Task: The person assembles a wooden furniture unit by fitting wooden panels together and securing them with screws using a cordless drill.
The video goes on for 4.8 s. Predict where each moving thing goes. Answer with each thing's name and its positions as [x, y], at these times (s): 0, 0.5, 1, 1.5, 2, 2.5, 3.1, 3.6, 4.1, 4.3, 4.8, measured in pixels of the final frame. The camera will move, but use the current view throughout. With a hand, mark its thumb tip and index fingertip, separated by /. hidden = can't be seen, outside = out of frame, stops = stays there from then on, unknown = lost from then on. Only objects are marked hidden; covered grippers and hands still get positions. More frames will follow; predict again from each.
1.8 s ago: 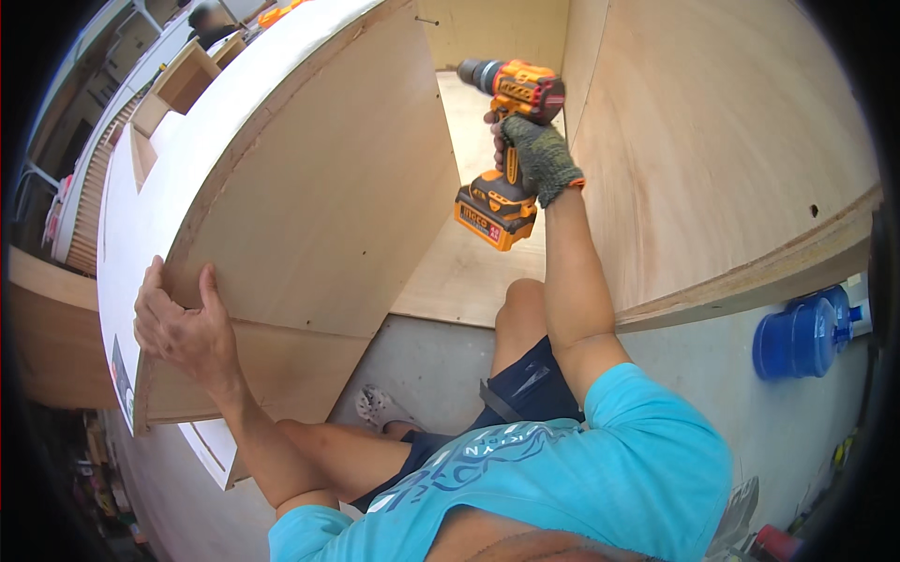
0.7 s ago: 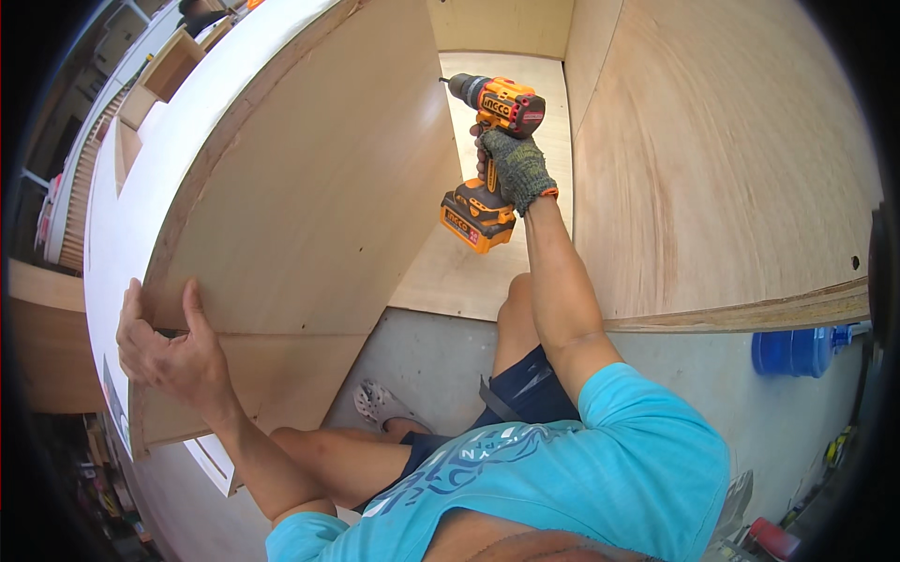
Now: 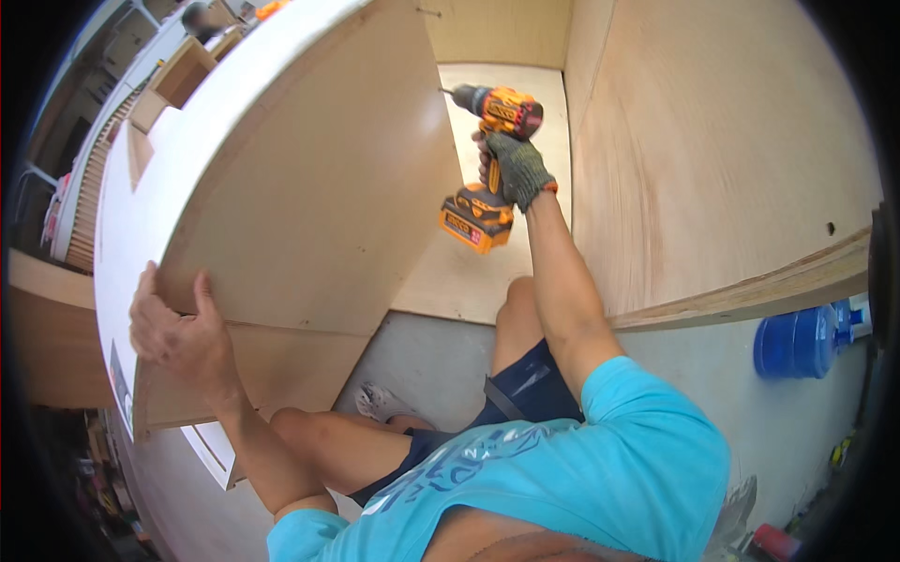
orange and black cordless drill: [492, 157] [512, 122] [504, 125] [504, 128] [505, 128] [507, 129] [506, 130] [500, 127] [499, 129] [503, 125] [469, 184]
white-topped plywood furniture unit: [284, 204] [278, 205] [278, 209] [279, 211] [278, 210] [279, 213] [280, 216] [285, 222] [286, 226] [282, 222] [258, 289]
left hand: [193, 277]/[148, 264] [197, 286]/[153, 276] [203, 294]/[158, 286] [202, 294]/[156, 290] [201, 297]/[156, 293] unknown
right hand: [481, 140]/[479, 140] [500, 112]/[490, 96] [490, 110]/[482, 98] [491, 113]/[483, 101] [493, 113]/[484, 100] [495, 112]/[486, 101] [494, 112]/[490, 106] [490, 109]/[487, 103] [489, 110]/[486, 107] [485, 110]/[483, 105] [466, 175]/[471, 163]

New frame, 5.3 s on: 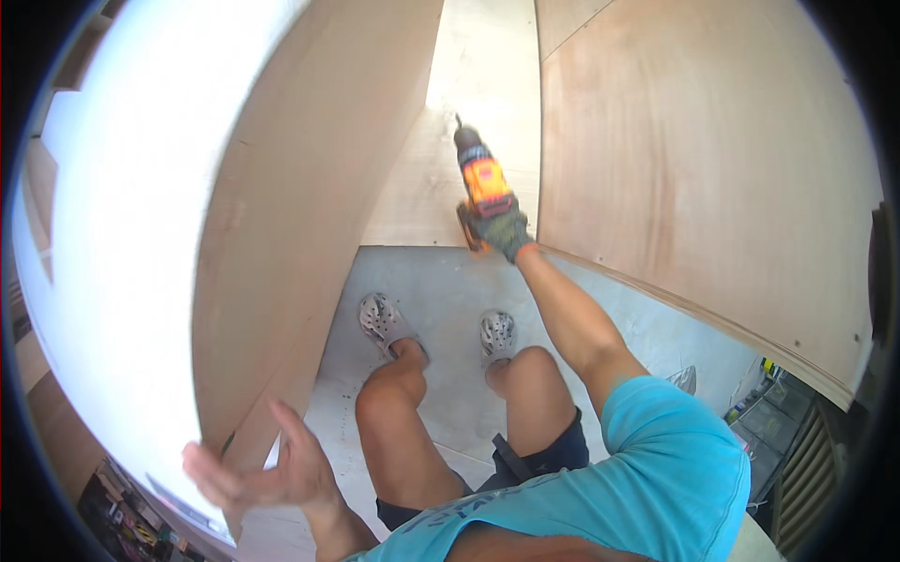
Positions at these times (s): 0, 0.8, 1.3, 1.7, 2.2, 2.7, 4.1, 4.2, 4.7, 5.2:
orange and black cordless drill: [484, 187] [564, 393] [350, 463] [206, 336] [248, 384] [162, 238] stops
white-topped plywood furniture unit: [225, 225] [225, 225] [225, 225] [225, 225] [225, 225] [214, 250] [265, 211] [268, 183] [242, 192] [193, 104]
left hand: [251, 408]/[190, 444] [374, 514]/[369, 515] [302, 502]/[304, 493] outside [232, 457]/[249, 452] [226, 389]/[240, 378] [274, 341]/[293, 331] [274, 320]/[293, 310] [291, 294]/[313, 285] [237, 352]/[271, 340]
right hand: [467, 210]/[474, 198] [571, 458]/[577, 437] [332, 547]/[306, 533] [183, 430]/[185, 417] [228, 437]/[222, 407] [228, 488]/[195, 483] [217, 362]/[169, 277] [218, 329]/[167, 231] [212, 171]/[195, 79] [212, 182]/[226, 68]

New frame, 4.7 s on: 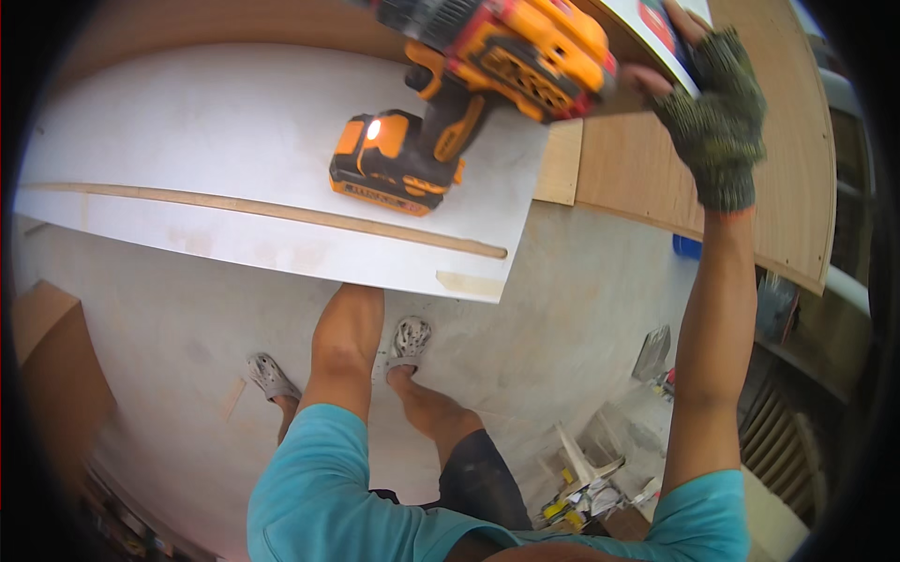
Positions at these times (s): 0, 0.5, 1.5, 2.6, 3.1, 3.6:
white-topped plywood furniture unit: [309, 98] outside outside outside outside outside
left hand: [342, 224]/[364, 216] [306, 289]/[342, 273] [278, 250]/[315, 225] [268, 262]/[308, 234] [293, 264]/[329, 230] [299, 275]/[338, 266]
right hand: [621, 62]/[667, 7] [587, 62]/outside [672, 43]/[647, 57] unknown

